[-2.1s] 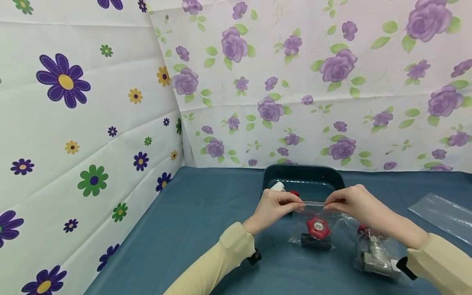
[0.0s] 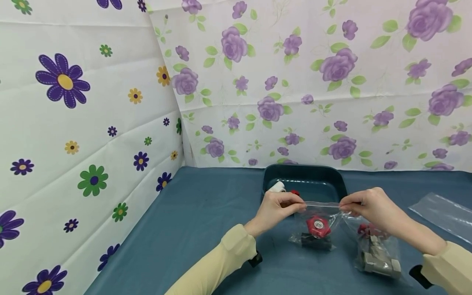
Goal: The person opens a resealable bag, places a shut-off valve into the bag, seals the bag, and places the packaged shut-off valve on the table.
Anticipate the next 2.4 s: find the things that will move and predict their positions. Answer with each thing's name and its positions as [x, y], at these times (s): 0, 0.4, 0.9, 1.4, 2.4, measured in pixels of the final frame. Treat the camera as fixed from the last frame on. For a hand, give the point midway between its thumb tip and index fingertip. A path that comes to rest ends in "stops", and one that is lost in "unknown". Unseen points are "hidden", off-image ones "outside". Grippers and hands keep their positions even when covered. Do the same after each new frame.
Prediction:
clear bag containing a small dark metal valve with red handle: [316, 228] [317, 226] [317, 226] [318, 226] [303, 217]
left hand: [300, 205] [302, 203] [308, 208] [310, 207] [293, 198]
right hand: [335, 206] [336, 206] [336, 205] [337, 203] [389, 188]

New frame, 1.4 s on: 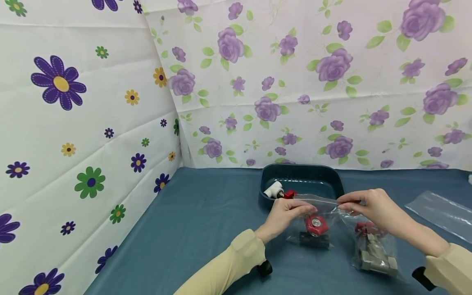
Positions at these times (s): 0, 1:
clear bag containing a small dark metal valve with red handle: [315, 225] [300, 216]
left hand: [307, 206] [291, 197]
right hand: [334, 202] [385, 186]

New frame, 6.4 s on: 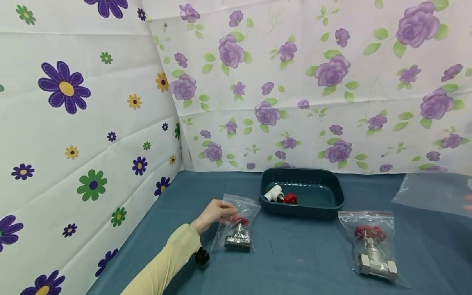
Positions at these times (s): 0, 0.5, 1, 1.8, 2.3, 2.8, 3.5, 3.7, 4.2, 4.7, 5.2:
clear resealable plastic bag: hidden hidden [405, 174] [371, 180] [350, 189] [328, 203] [315, 211] [312, 207] [310, 209] [312, 213] [312, 213]
left hand: [234, 208] [229, 200] [225, 190] [259, 184] [285, 185] [300, 183] [306, 197] [302, 195] [300, 195] [311, 189] [315, 195]

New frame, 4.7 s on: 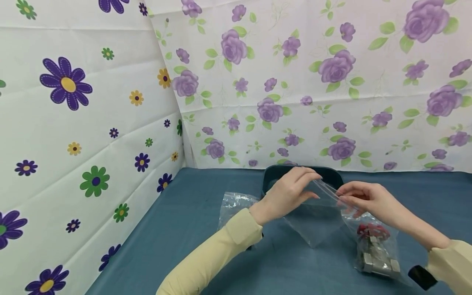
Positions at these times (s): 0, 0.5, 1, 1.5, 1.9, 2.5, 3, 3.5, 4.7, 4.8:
clear resealable plastic bag: [315, 211] [315, 211] [317, 208] [320, 212] [319, 216] [313, 217] [308, 219] [306, 221] [299, 223] [300, 223]
left hand: [314, 187] [318, 193] [323, 207] [320, 198] [307, 195] [295, 201] [287, 205] [282, 209] [276, 213] [276, 214]
right hand: [334, 194] [328, 193] [332, 182] [331, 185] [325, 186] [317, 178] [301, 182] [295, 188] [286, 194] [286, 193]

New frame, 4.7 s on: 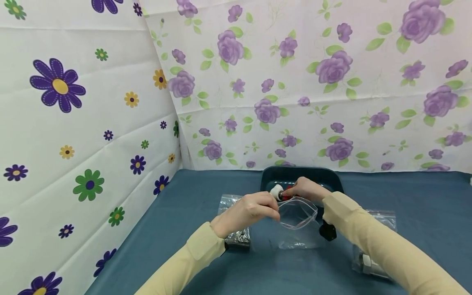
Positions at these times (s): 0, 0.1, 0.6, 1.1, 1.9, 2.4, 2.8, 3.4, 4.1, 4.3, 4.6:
clear resealable plastic bag: [297, 225] [298, 225] [301, 224] [303, 223] [308, 219] [311, 219] stops
white shut-off valve with red handwheel: [282, 194] [284, 193] [296, 179] [308, 173] [317, 171] [327, 172] [331, 170] [331, 181] [328, 199] [327, 200] [326, 204]
left hand: [274, 216] [274, 216] [276, 214] [279, 212] [286, 209] [289, 207] [292, 206] [293, 204] [295, 203] stops
right hand: [283, 196] [284, 194] [292, 174] [305, 166] [317, 167] [328, 168] [337, 166] [337, 174] [328, 192] [325, 195] [320, 200]

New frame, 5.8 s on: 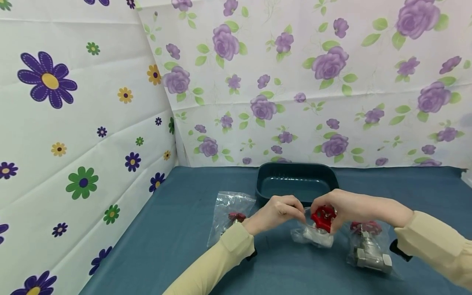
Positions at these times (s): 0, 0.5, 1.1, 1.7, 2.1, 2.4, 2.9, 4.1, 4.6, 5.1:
clear resealable plastic bag: [312, 230] [311, 232] [312, 233] [315, 233] stops
left hand: [299, 218] [296, 219] [298, 220] [300, 222] [300, 221] [300, 223] [302, 223] [306, 229] [304, 224] [302, 220]
right hand: [312, 222] [309, 220] [324, 212] [328, 222] [330, 225] [334, 228] [334, 230] [335, 234] [336, 232] [336, 223]

